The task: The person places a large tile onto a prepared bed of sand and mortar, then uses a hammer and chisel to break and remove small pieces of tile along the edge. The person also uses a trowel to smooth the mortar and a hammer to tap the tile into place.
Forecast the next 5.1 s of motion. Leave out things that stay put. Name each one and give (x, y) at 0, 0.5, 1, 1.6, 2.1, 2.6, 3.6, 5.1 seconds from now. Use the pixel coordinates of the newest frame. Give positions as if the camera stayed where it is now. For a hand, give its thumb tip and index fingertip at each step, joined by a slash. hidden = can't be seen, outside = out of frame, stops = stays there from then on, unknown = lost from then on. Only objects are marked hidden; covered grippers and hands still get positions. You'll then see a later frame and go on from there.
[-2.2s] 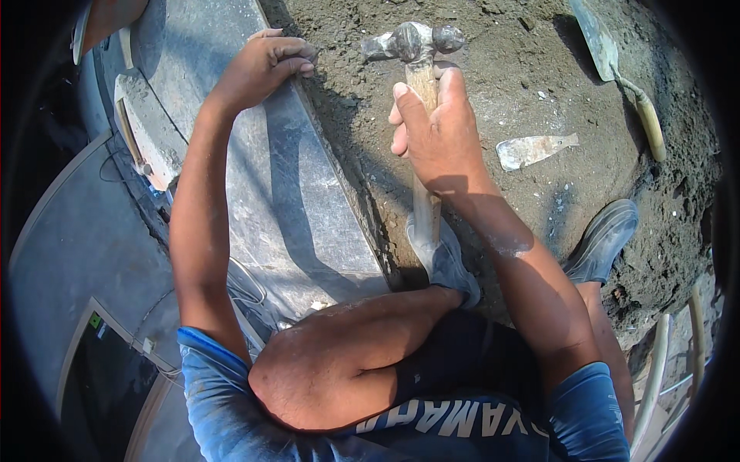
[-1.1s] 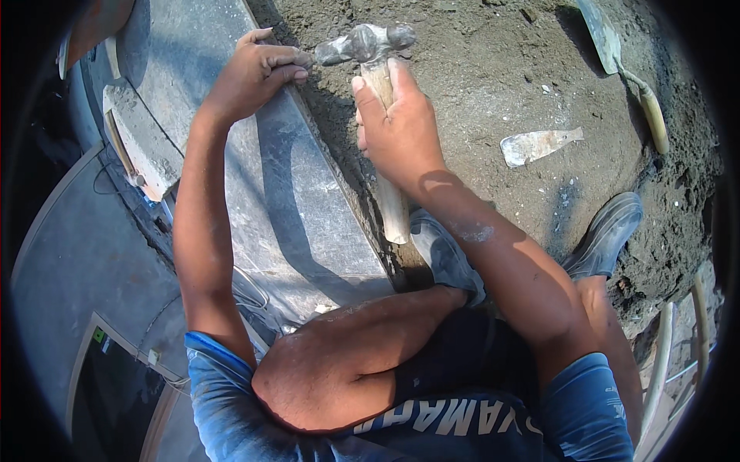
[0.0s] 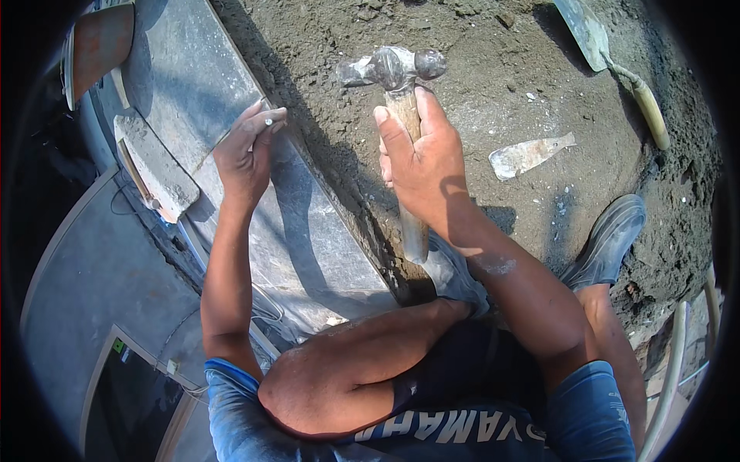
ball-peen hammer with wooden handle: (402, 120) (374, 96) (351, 112) (378, 100) (370, 116) (364, 133) (362, 118) (348, 96)
steel nail: (265, 124) hidden hidden (292, 99) hidden hidden hidden hidden
left hand: (271, 121)/(279, 113) (278, 88)/(282, 88) (282, 93)/(288, 87) (289, 104)/(295, 97) (292, 109)/(297, 107) (292, 113)/(296, 111) (291, 105)/(295, 97) (279, 83)/(287, 77)
right hand: (374, 117)/(390, 104) (340, 87)/(361, 84) (329, 101)/(345, 92) (343, 95)/(364, 86) (344, 105)/(363, 103) (345, 128)/(360, 119) (338, 108)/(358, 106) (322, 92)/(342, 89)

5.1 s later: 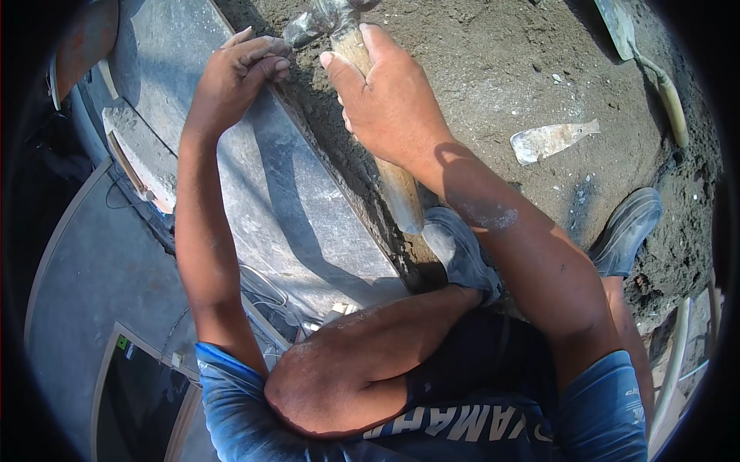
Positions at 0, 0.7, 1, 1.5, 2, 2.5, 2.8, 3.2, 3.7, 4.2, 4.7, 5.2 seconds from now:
ball-peen hammer with wooden handle: (358, 69) (371, 75) (367, 81) (422, 135) (393, 101) (334, 29) (348, 18) (346, 32) (329, 29) (347, 30) (446, 82) (394, 95)
steel nail: hidden hidden hidden (332, 117) (247, 56) (256, 44) (249, 51) (250, 56) (250, 51) (250, 61) (284, 89) (293, 86)
left hand: (278, 57)/(287, 51) (282, 63)/(287, 60) (281, 67)/(287, 63) (322, 129)/(332, 104) (250, 61)/(253, 61) (262, 52)/(260, 53) (263, 57)/(253, 54) (261, 57)/(251, 56) (263, 61)/(252, 61) (265, 68)/(254, 67) (296, 101)/(290, 95) (296, 97)/(298, 91)
right hand: (328, 65)/(351, 61) (341, 65)/(364, 62) (332, 84)/(356, 76) (393, 126)/(402, 123) (361, 100)/(373, 99) (293, 25)/(319, 18) (281, 20)/(305, 8) (273, 19)/(295, 6) (268, 15)/(288, 1) (294, 12)/outside (410, 70)/(423, 61) (345, 91)/(378, 58)

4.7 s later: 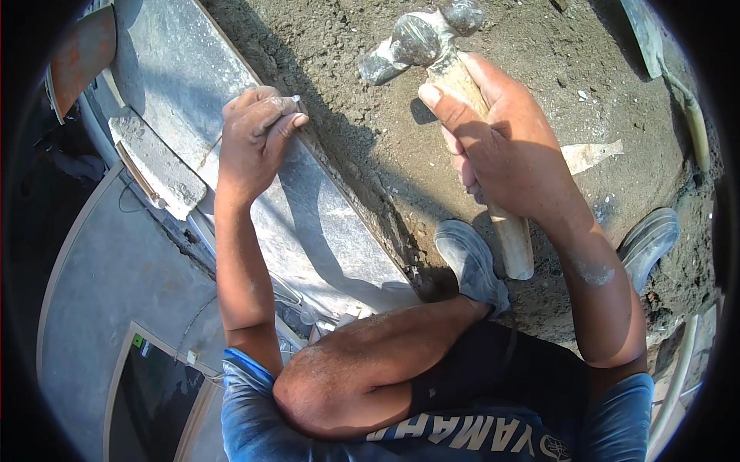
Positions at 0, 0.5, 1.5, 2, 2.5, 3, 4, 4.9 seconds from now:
ball-peen hammer with wooden handle: (462, 104) (405, 118) (391, 140) (421, 129) (396, 142) (408, 150) (401, 156) (421, 126)
steel nail: (289, 105) (299, 101) (305, 113) (302, 111) (306, 117) (300, 134) (309, 131) (320, 128)
left hand: (303, 118)/(296, 111) (302, 113)/(305, 106) (307, 116)/(311, 114) (306, 123)/(309, 119) (310, 120)/(315, 116) (304, 134)/(307, 133) (314, 134)/(318, 134) (318, 138)/(319, 134)
right hand: (423, 93)/(437, 78) (352, 119)/(387, 73) (363, 136)/(383, 114) (377, 124)/(398, 102) (371, 127)/(390, 117) (377, 150)/(395, 130) (372, 151)/(392, 135) (379, 138)/(397, 118)

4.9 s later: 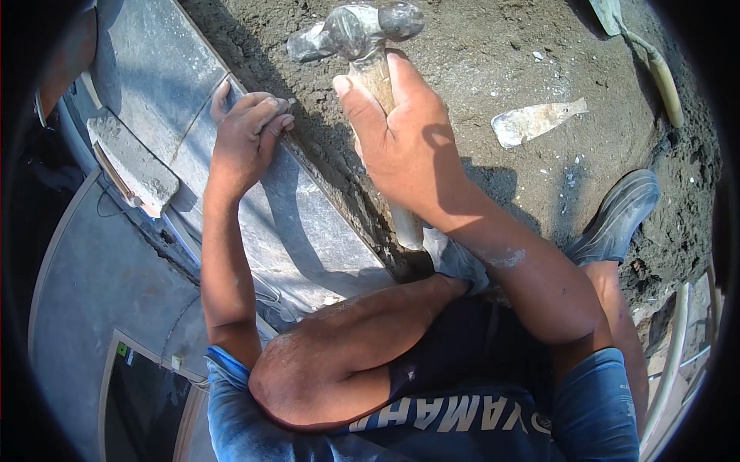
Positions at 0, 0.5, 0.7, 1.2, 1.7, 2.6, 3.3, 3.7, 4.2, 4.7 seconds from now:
ball-peen hammer with wooden handle: (376, 92) (388, 94) (383, 108) (354, 149) (370, 121) (362, 155) (375, 83) (336, 74) (328, 85) (338, 48)
steel nail: (284, 110) (274, 115) (282, 114) (279, 133) (282, 126) (285, 143) (260, 68) (257, 80) (257, 87) (247, 62)
left hand: (283, 119)/(284, 116) (279, 121)/(280, 117) (286, 123)/(285, 121) (287, 131)/(285, 135) (288, 131)/(289, 134) (288, 149)/(296, 144) (262, 79)/(260, 78) (263, 86)/(258, 89) (263, 96)/(259, 94) (254, 72)/(250, 71)
right hand: (334, 103)/(353, 88) (348, 89)/(368, 80) (346, 105)/(366, 85) (326, 143)/(346, 129) (337, 118)/(357, 103) (339, 151)/(358, 131) (345, 72)/(363, 65) (307, 50)/(330, 49) (304, 70)/(326, 65) (307, 28)/(326, 27)

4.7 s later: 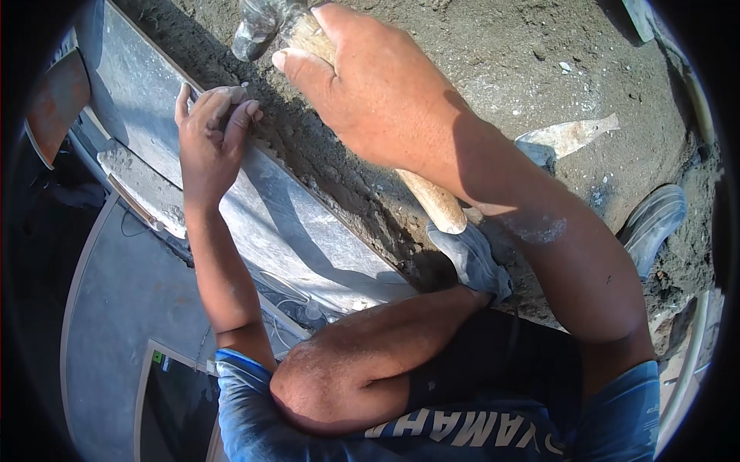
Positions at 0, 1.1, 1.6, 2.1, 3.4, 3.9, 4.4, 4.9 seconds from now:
ball-peen hammer with wooden handle: (335, 76) (657, 140) (638, 151) (634, 149) (629, 166) (534, 182) (621, 150) (625, 133)
steel nail: (242, 95) hidden (490, 129) stops
steel chisel: hidden hidden hidden hidden (364, 122) (362, 117) (367, 103) (365, 94)
left hand: (252, 102)/(248, 100) (509, 146)/(497, 120) unknown
right hand: (293, 61)/(319, 51) (632, 106)/(631, 108) (628, 112)/(631, 121) (629, 109)/(629, 122) (641, 139)/(631, 139) (552, 160)/(542, 167) (591, 101)/(586, 112) (611, 88)/(602, 100)

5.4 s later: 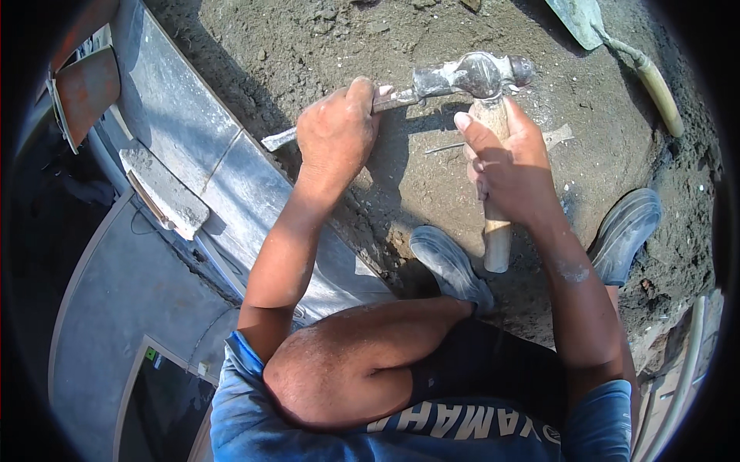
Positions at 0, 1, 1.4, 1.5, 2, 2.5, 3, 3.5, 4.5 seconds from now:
ball-peen hammer with wooden handle: (490, 129) (554, 135) (468, 157) (494, 153) (493, 145) (518, 134) (561, 119) (560, 124) (577, 167)
steel chisel: (341, 118) (332, 115) (326, 114) (325, 121) (326, 120) (326, 115) (329, 112) (333, 117) (382, 189)
left hand: (371, 103)/(360, 100) (373, 90)/(346, 103) (373, 88)/(345, 103) (373, 92)/(345, 106) (370, 86)/(341, 103) (371, 83)/(346, 96) (375, 78)/(352, 89) (372, 86)/(346, 103) (431, 179)/(407, 183)
right hand: (469, 111)/(479, 114) (517, 99)/(528, 103) (460, 142)/(475, 132) (465, 132)/(483, 129) (471, 126)/(486, 125) (496, 107)/(509, 111) (524, 83)/(525, 94) (526, 85)/(513, 100) (555, 142)/(554, 138)

